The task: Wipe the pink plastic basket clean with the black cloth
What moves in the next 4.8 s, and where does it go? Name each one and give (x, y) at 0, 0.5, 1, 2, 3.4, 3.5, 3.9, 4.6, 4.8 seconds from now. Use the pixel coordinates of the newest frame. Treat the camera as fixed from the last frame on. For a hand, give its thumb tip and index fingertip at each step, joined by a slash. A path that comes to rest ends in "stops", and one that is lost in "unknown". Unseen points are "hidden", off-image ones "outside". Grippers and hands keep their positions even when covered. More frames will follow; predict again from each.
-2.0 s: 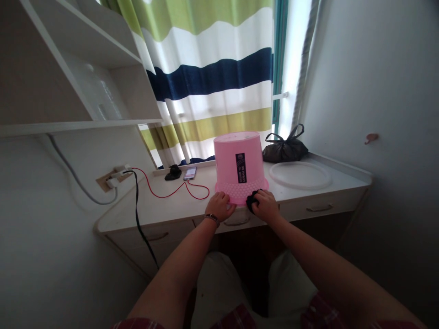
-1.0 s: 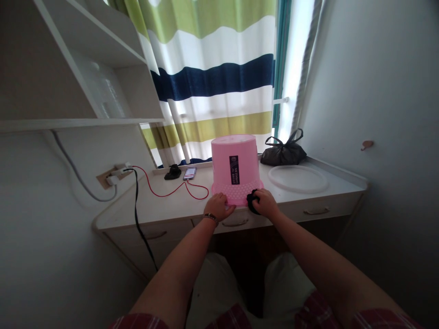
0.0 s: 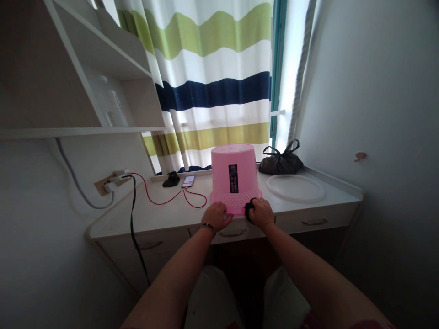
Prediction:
black cloth: (249, 210) (249, 209) (249, 209) (255, 206) (253, 209) (251, 210) (240, 213) stops
right hand: (254, 209)/(253, 208) (254, 209)/(253, 207) (253, 209)/(253, 207) (258, 205)/(258, 204) (257, 207)/(258, 209) (256, 209)/(256, 210) (245, 214)/(245, 214) stops

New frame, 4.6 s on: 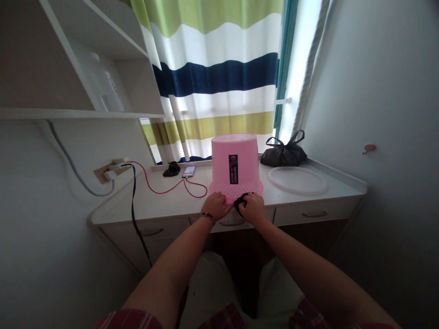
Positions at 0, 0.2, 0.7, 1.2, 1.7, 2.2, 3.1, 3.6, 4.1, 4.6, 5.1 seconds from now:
black cloth: (239, 203) (239, 203) (239, 203) (247, 203) (247, 202) (246, 203) (262, 196) (264, 189) (255, 203) (259, 195) (258, 195)
right hand: (244, 203)/(244, 203) (245, 203)/(244, 204) (244, 204)/(243, 203) (251, 202)/(250, 200) (251, 202)/(251, 201) (251, 203)/(251, 202) (265, 195)/(264, 195) (266, 190)/(263, 188) (256, 203)/(258, 205) (240, 208)/(242, 207) (241, 205)/(245, 202)

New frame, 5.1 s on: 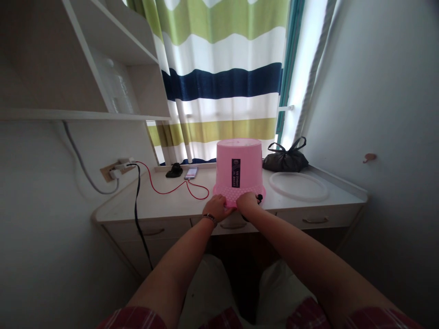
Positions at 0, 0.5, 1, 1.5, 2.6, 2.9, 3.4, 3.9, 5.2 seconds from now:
black cloth: (259, 198) (258, 195) (242, 215) (242, 215) (248, 210) (248, 206) stops
right hand: (243, 208)/(246, 205) (247, 213)/(246, 203) (243, 216)/(245, 203) (244, 215)/(243, 203) (252, 215)/(249, 205) (253, 208)/(250, 199) (249, 205)/(247, 197) stops

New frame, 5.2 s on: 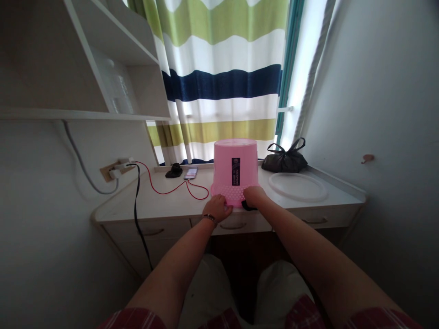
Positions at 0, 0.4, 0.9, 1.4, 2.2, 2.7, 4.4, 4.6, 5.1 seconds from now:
pink plastic basket: (236, 172) (235, 172) (235, 172) (236, 172) (235, 172) (236, 172) (244, 164) stops
black cloth: (248, 206) (247, 206) (247, 206) (248, 206) (249, 202) (257, 196) (274, 136) (269, 141) (266, 121)
left hand: (231, 206)/(226, 204) (231, 207)/(226, 204) (231, 207)/(226, 204) (231, 207)/(226, 204) (231, 207)/(226, 204) (231, 207)/(226, 204) (248, 134)/(241, 136) (254, 173)/(240, 167) (247, 157)/(233, 154)
right hand: (248, 204)/(248, 197) (249, 205)/(248, 197) (250, 205)/(248, 198) (251, 205)/(249, 199) (253, 204)/(252, 198) (258, 199)/(260, 196) (270, 140)/(274, 144) (266, 142)/(266, 147) (269, 112)/(263, 119)

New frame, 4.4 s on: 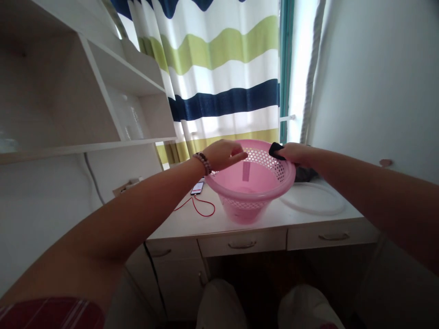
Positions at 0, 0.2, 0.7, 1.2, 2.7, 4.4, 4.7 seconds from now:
black cloth: (276, 151) (272, 155) (265, 138) (243, 169) (253, 172) stops
left hand: (247, 155)/(241, 156) (257, 194)/(243, 187) (249, 176)/(236, 173) (248, 176)/(241, 173) (245, 176)/(235, 175) unknown
right hand: (272, 155)/(277, 159) (269, 157)/(270, 162) (267, 130)/(262, 137) (246, 169)/(245, 164) (252, 164)/(256, 165) (256, 163)/(255, 159) (256, 164)/(256, 160)

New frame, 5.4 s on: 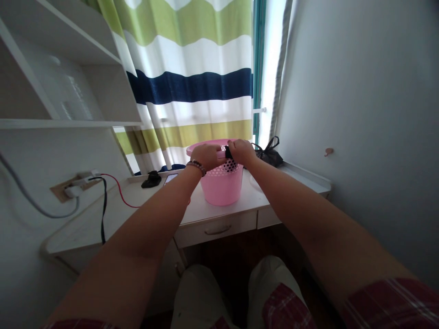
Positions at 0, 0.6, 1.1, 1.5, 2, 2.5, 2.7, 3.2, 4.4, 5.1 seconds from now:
left hand: (228, 158)/(219, 157) (229, 159)/(219, 158) (222, 164)/(213, 160) (222, 166)/(215, 162) (225, 167)/(216, 163) (224, 164)/(216, 166) (222, 163)/(212, 161) (229, 165)/(222, 163) (217, 167)/(209, 166) (220, 167)/(211, 167)

